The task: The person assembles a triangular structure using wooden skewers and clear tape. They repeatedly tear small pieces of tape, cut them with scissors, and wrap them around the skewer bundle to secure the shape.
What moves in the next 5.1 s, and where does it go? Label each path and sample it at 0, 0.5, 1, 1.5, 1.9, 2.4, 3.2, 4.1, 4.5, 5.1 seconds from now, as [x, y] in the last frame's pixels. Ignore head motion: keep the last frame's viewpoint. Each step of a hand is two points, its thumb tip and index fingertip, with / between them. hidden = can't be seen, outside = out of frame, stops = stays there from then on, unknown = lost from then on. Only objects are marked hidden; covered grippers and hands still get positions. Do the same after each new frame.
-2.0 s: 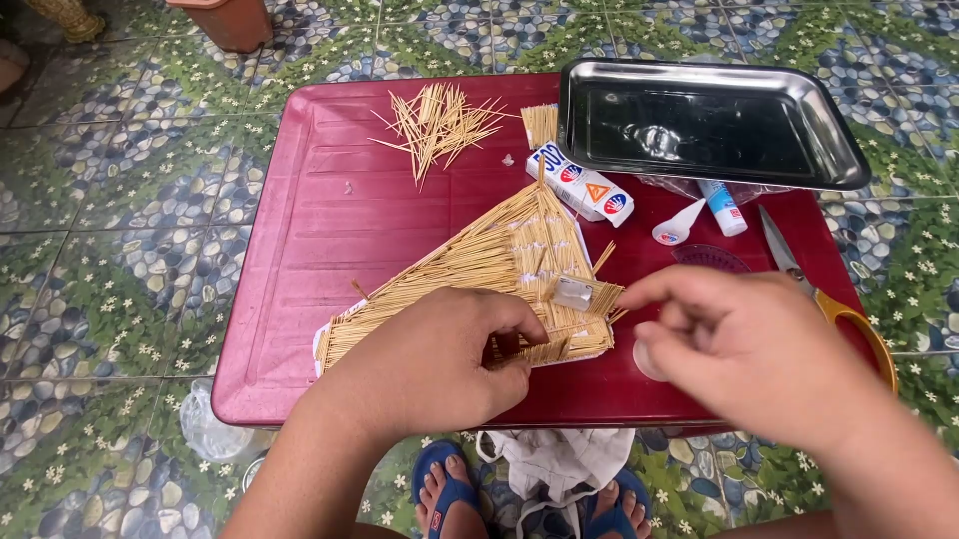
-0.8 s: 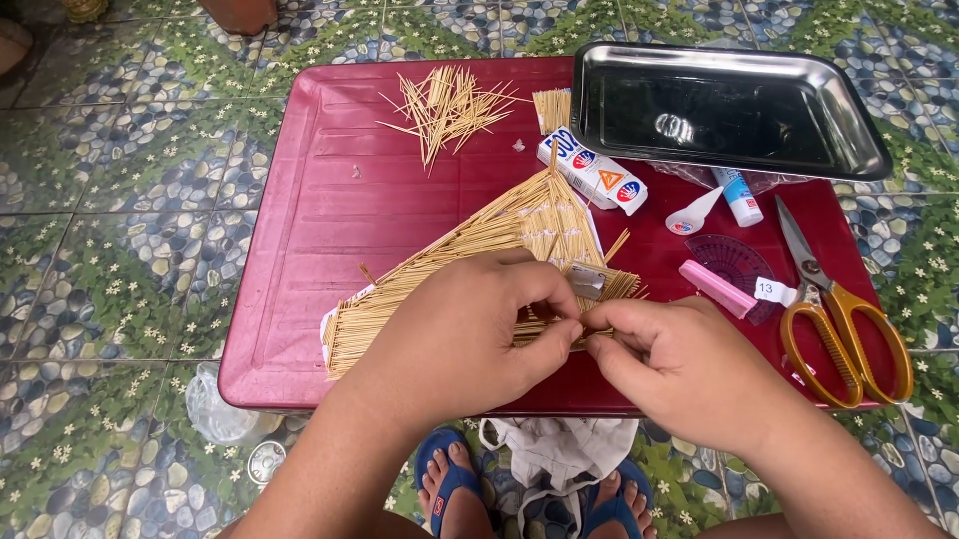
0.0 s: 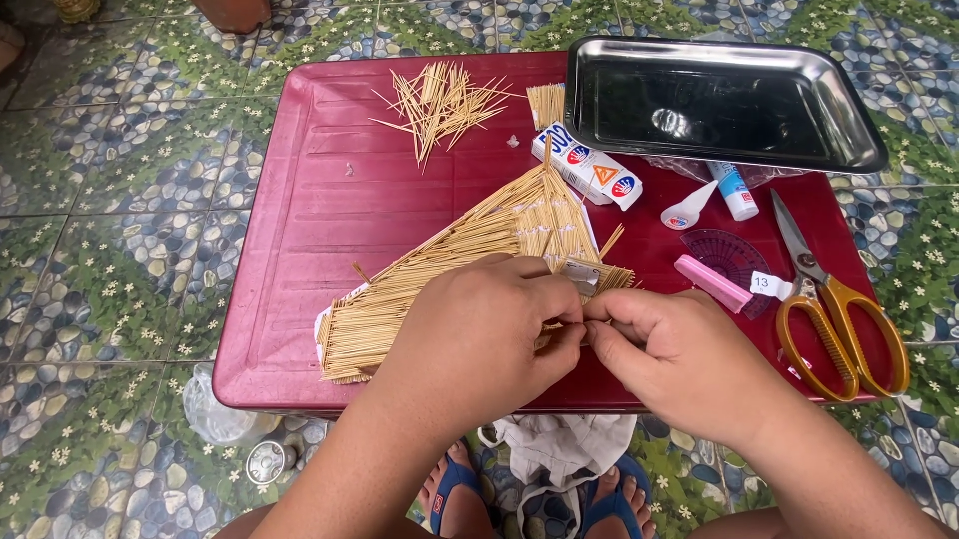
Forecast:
taped panel of wooden skewers: [557, 331] [574, 333] [571, 333] [575, 335] [576, 336] [571, 332] [565, 334] [564, 335] [577, 332] [576, 332]
left hand: [573, 328]/[561, 326] [569, 327]/[562, 327] [569, 330]/[563, 330] [566, 328]/[556, 326] [564, 330]/[560, 329] [566, 329]/[556, 328] [566, 337]/[562, 332] [562, 335]/[557, 329] [555, 344]/[564, 329] [547, 343]/[566, 328]
right hand: [599, 334]/[571, 335] [610, 348]/[599, 360] [621, 355]/[629, 395] [609, 350]/[563, 343] [601, 361]/[590, 358] [585, 357]/[589, 350] [588, 355]/[588, 353] [589, 350]/[587, 355] [588, 348]/[590, 353] [618, 350]/[563, 342]

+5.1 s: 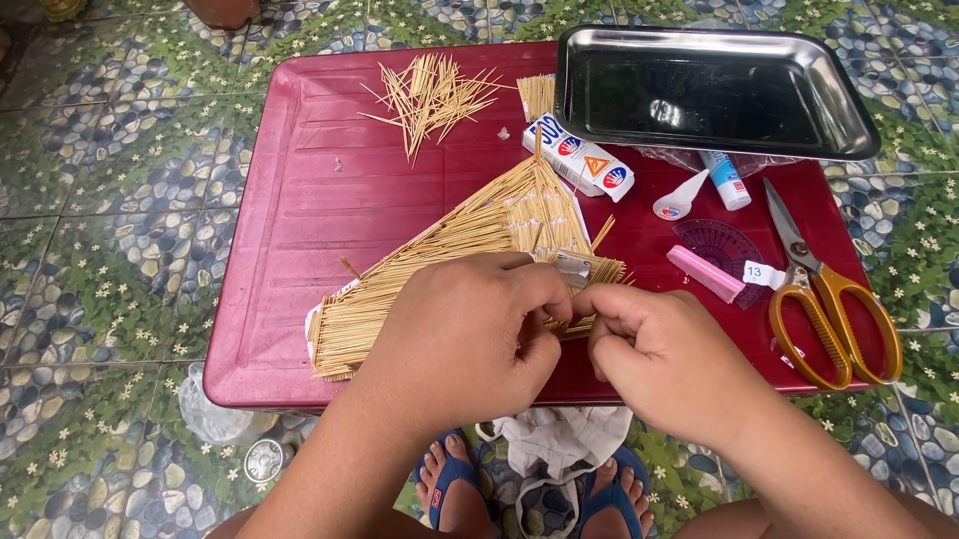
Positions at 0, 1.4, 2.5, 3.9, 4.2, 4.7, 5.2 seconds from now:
taped panel of wooden skewers: [566, 325] [563, 323] [562, 322] [521, 315] stops
left hand: [536, 336]/[555, 321] [528, 323]/[561, 304] [529, 328]/[556, 309] outside [559, 493]/[550, 488] [679, 367]/[656, 353] [483, 273]/[489, 296]
right hand: [609, 343]/[555, 335] [608, 333]/[557, 322] [608, 342]/[555, 320] [888, 225]/[835, 223] [936, 168]/[893, 171] [896, 192]/[846, 189] [845, 200]/[814, 194]

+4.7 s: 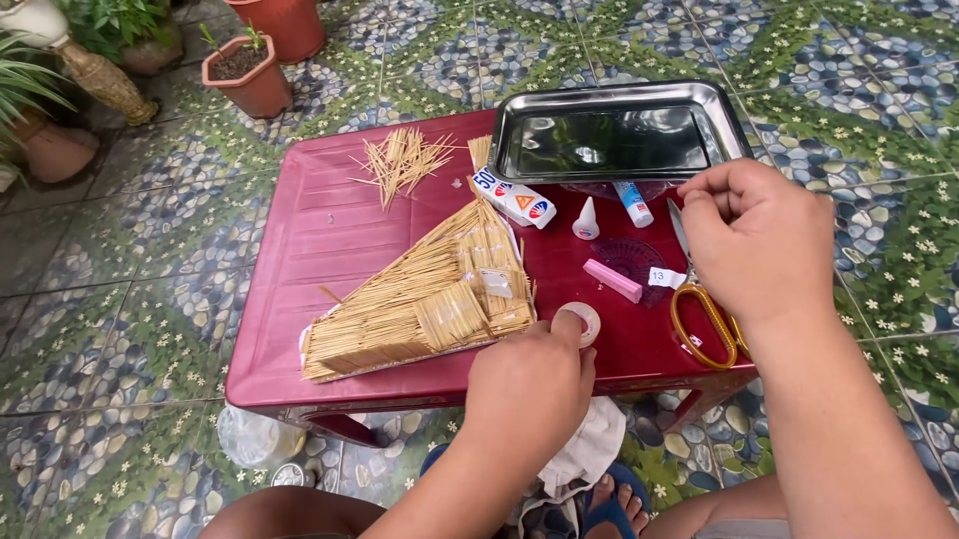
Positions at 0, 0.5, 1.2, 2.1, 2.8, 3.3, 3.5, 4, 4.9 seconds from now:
taped panel of wooden skewers: [450, 314] [450, 314] [450, 314] [469, 327] [463, 335] [463, 335] [465, 335] stops
left hand: [585, 356]/[564, 345] [404, 284]/[414, 302] [451, 296]/[455, 286] [456, 340]/[468, 334] [403, 351]/[422, 339] [410, 351]/[420, 347] [416, 351]/[422, 350] [426, 352]/[424, 344] [442, 355]/[439, 337]
right hand: [708, 201]/[682, 202] [670, 210]/[651, 208] [593, 246]/[580, 240] [507, 341]/[496, 310] [490, 342]/[485, 330] [492, 340]/[483, 331] [491, 338]/[484, 331] [491, 340]/[481, 326] [490, 344]/[481, 317]

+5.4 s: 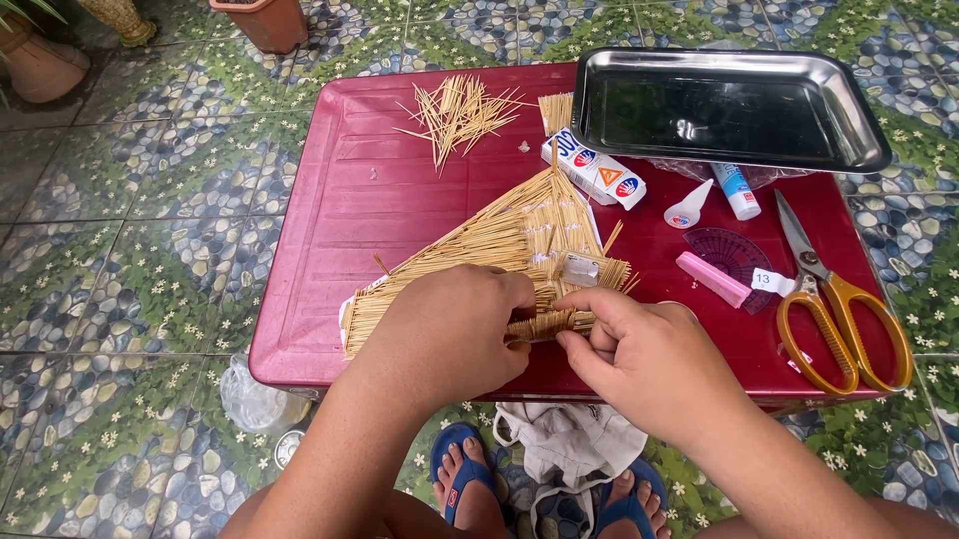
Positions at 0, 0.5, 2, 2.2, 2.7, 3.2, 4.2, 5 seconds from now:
roll of clear tape: [677, 308] [677, 308] [677, 308] [677, 308] [679, 334] [693, 378] [588, 486] [589, 471]
taped panel of wooden skewers: [545, 323] [546, 321] [541, 324] [525, 324] stops
left hand: [512, 345]/[510, 324] [507, 337]/[506, 317] [529, 356]/[524, 309] [551, 349]/[528, 293] [584, 348]/[550, 397] [625, 529]/outside [582, 483]/[571, 480] [580, 489]/[572, 457]
right hand: [570, 342]/[555, 308] [573, 337]/[558, 317] [634, 316]/[610, 278] [694, 261]/[679, 238] [652, 331]/[677, 297] [667, 380]/[693, 361] [592, 502]/[568, 436] [594, 474]/[580, 451]

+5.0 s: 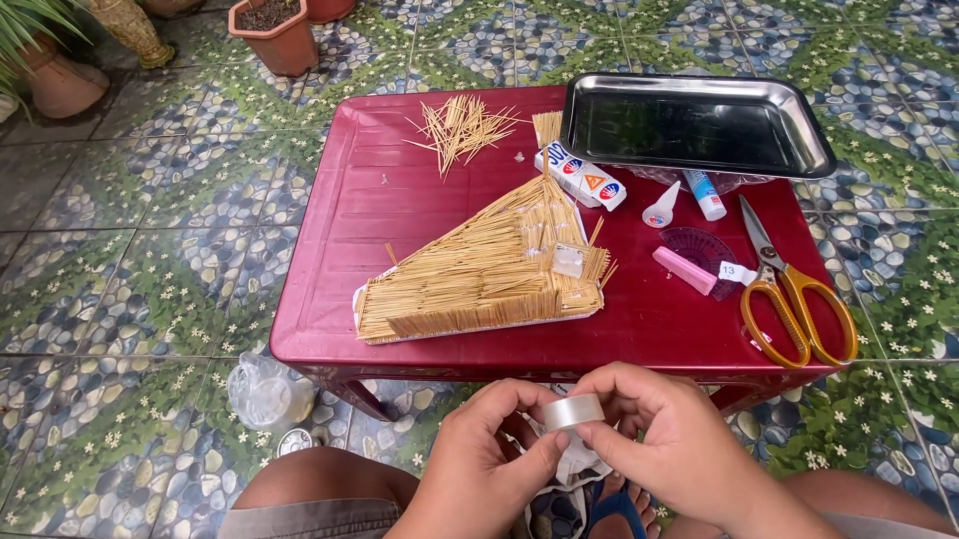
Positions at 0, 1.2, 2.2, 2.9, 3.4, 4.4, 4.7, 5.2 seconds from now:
roll of clear tape: [572, 413] [569, 411] [565, 438] [561, 439] [562, 434] [568, 431] stops
right hand: [579, 431]/[567, 411] [581, 430]/[566, 377] [566, 490]/[593, 453] [563, 479]/[589, 466] [566, 473]/[580, 433] [579, 458]/[562, 403] [576, 456]/[584, 411] [575, 458]/[596, 424]

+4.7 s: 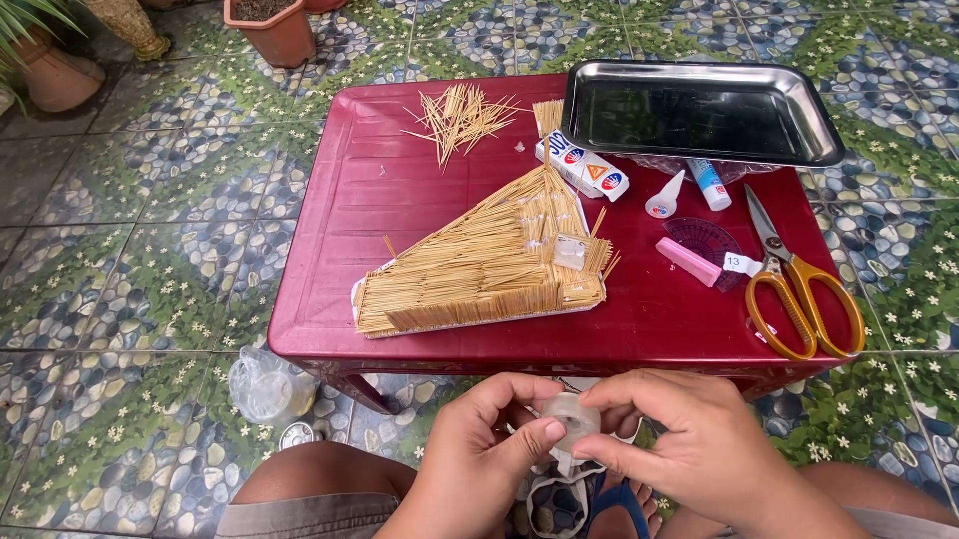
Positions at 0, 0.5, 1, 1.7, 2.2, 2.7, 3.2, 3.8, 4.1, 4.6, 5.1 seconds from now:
left hand: [563, 426]/[562, 393] [568, 433]/[565, 401] [569, 433]/[565, 405] [579, 448]/[568, 392] [574, 437]/[567, 412] [576, 437]/[561, 401] [577, 443]/[551, 387] [573, 438]/[560, 405] [569, 434]/[554, 399] [572, 433]/[559, 401] [566, 428]/[550, 391]
right hand: [578, 451]/[585, 405] [577, 452]/[597, 418] [576, 452]/[604, 430] [582, 445]/[567, 428] [582, 435]/[570, 408] [590, 435]/[575, 393] [593, 430]/[581, 402] [587, 432]/[585, 409] [586, 432]/[566, 396] [585, 429]/[579, 395] [576, 431]/[578, 406]

